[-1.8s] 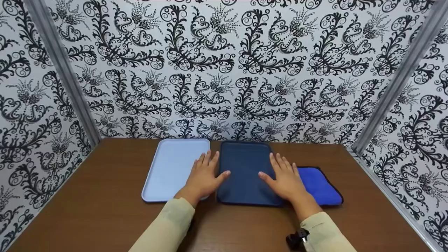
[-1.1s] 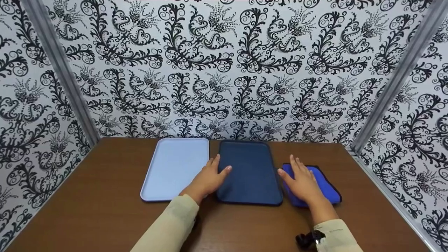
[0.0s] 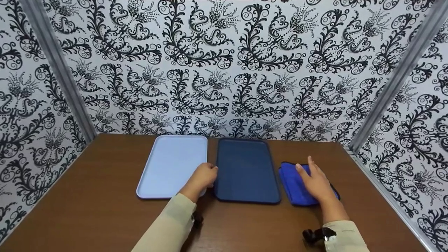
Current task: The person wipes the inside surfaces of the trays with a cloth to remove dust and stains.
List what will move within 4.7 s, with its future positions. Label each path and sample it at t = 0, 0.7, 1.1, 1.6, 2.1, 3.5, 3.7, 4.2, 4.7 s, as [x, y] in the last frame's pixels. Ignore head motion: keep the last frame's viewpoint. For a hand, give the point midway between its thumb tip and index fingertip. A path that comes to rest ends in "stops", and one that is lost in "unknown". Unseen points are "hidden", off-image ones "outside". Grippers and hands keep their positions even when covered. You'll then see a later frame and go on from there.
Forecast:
blue cloth with black trim: [308, 184] [308, 184] [308, 184] [307, 184] [306, 183] [309, 185] [308, 185] [305, 180] [307, 172]
left hand: [218, 170] [216, 181] [214, 185] [215, 186] [216, 185] [220, 180] [220, 180] [221, 178] [224, 178]
right hand: [305, 162] [319, 168] [326, 177] [324, 187] [323, 186] [322, 185] [319, 182] [316, 176] [316, 170]

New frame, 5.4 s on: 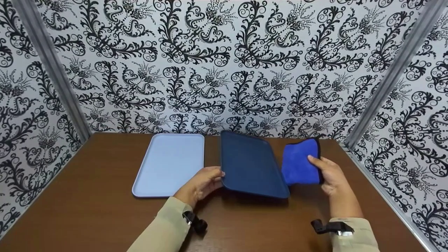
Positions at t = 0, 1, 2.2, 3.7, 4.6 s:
blue cloth with black trim: [302, 162] [281, 166] [269, 171] [247, 169] [241, 167]
right hand: [309, 158] [283, 163] [268, 173] [244, 175] [238, 182]

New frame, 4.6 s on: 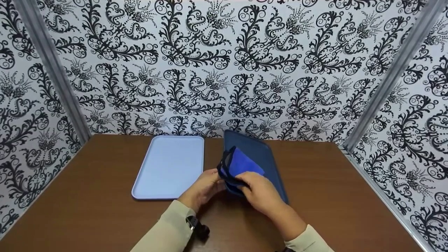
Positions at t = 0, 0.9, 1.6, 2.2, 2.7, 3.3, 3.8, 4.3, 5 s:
blue cloth with black trim: [241, 169] [247, 167] [256, 165] [260, 164] [260, 165] [257, 164] [252, 165] [244, 165] [241, 165]
left hand: [232, 176] [229, 175] [225, 173] [227, 173] [226, 175] [223, 177] [227, 176] stops
right hand: [238, 185] [253, 181] [263, 178] [268, 177] [270, 177] [267, 179] [260, 180] [253, 181] [245, 183]

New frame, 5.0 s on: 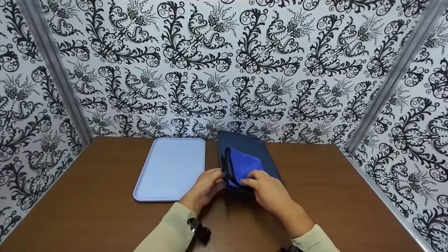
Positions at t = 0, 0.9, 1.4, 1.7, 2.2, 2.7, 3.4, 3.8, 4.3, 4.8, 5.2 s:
blue cloth with black trim: [243, 167] [251, 170] [258, 168] [260, 168] [262, 168] [263, 169] [260, 169] [256, 170] [251, 169] [244, 168] [245, 167]
right hand: [247, 185] [261, 181] [268, 180] [271, 179] [275, 179] [274, 181] [272, 184] [266, 184] [257, 185] [248, 184] [252, 182]

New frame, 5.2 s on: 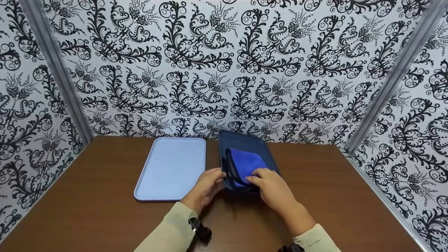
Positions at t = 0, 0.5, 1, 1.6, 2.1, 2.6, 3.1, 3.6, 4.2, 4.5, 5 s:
blue cloth with black trim: [245, 167] [250, 167] [255, 166] [257, 165] [256, 165] [254, 165] [252, 166] [247, 167] stops
right hand: [253, 182] [258, 180] [264, 178] [266, 178] [263, 178] [260, 179] [256, 180] [251, 182] [250, 184] [249, 182] [256, 180]

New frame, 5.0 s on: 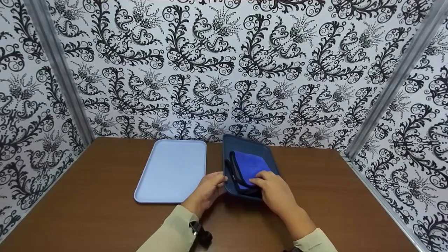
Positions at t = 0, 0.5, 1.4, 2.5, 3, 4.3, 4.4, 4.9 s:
blue cloth with black trim: [249, 171] [256, 170] [261, 169] [251, 165] [246, 163] [258, 162] stops
right hand: [256, 184] [263, 182] [268, 182] [250, 176] [247, 176] [264, 173] stops

